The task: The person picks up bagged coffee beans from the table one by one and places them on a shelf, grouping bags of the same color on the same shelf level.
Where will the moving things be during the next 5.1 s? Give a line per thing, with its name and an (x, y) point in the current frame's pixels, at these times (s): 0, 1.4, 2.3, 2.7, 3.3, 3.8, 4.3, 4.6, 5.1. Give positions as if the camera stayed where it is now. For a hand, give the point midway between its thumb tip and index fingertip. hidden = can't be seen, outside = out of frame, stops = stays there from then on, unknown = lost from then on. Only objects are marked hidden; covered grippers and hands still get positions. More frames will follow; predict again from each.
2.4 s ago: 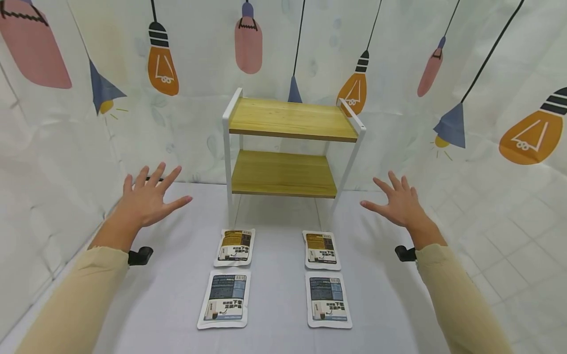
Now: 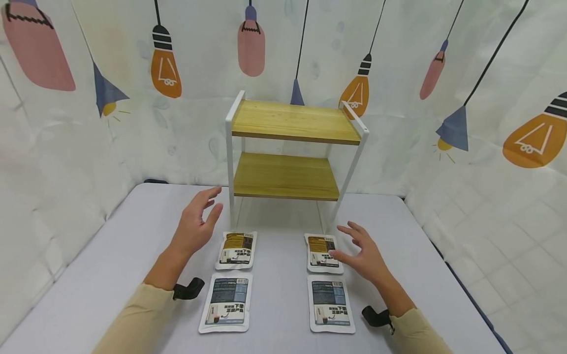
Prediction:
left hand: (212, 198) (219, 167) stops
right hand: (326, 242) (319, 245) (315, 253) (315, 254) (313, 253) (313, 252) (312, 251) stops

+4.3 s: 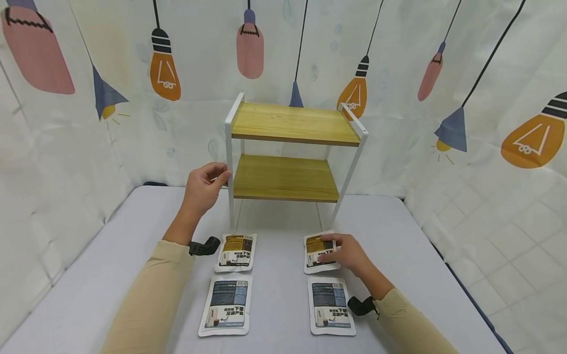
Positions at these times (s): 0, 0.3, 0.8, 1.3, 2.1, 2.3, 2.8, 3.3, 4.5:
yellow and white coffee bag: (322, 252) (322, 251) (322, 250) (324, 242) (328, 232) (328, 229) (331, 219) (331, 211) (338, 184)
right hand: (312, 252) (312, 251) (314, 249) (316, 240) (321, 230) (321, 228) (325, 218) (326, 208) (333, 180)

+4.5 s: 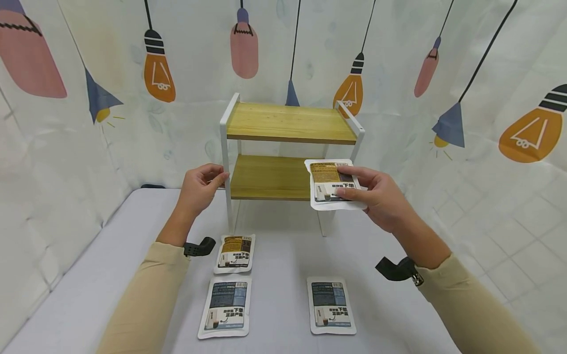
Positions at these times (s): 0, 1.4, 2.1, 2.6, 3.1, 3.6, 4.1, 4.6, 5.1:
yellow and white coffee bag: (334, 183) (336, 153) (334, 146) (333, 143) (332, 139) (330, 136) (330, 133) (328, 131) (326, 128)
right hand: (329, 179) (333, 147) (331, 143) (330, 144) (330, 139) (328, 136) stops

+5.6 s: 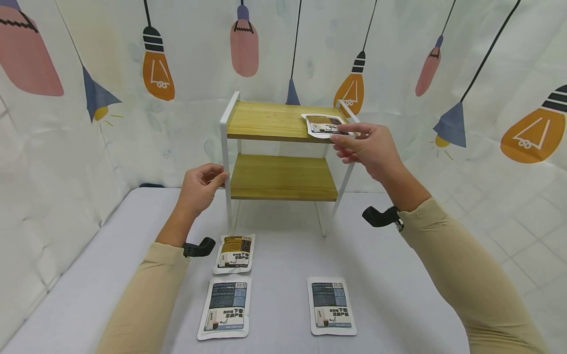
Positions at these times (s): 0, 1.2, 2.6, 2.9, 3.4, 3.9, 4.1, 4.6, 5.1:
right hand: (327, 131) (324, 128) (328, 143) (328, 153) (323, 170) (321, 187) (319, 194) (311, 210) (296, 226)

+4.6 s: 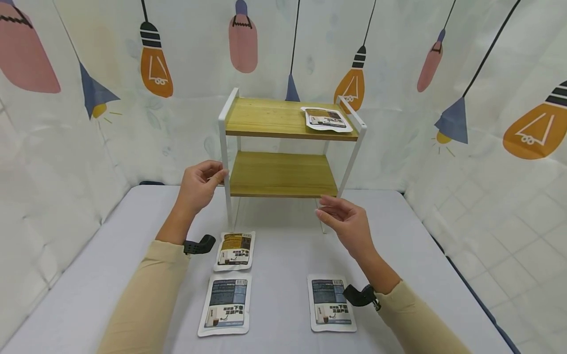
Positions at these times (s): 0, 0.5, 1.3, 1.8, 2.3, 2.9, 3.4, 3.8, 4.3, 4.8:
right hand: (310, 208) (295, 224) (269, 240) (253, 238) (238, 246) (229, 249) (224, 251) stops

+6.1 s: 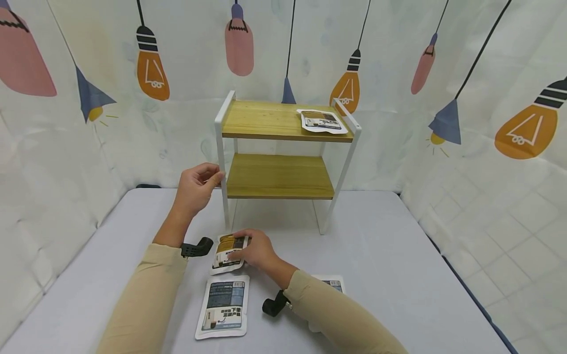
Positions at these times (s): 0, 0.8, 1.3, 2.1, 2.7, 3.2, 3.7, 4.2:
yellow and white coffee bag: (230, 253) (232, 255) (235, 255) (241, 253) (246, 250) (250, 249) (254, 247) (260, 244)
right hand: (219, 250) (221, 253) (226, 252) (232, 250) (238, 247) (241, 245) (248, 243) (254, 239)

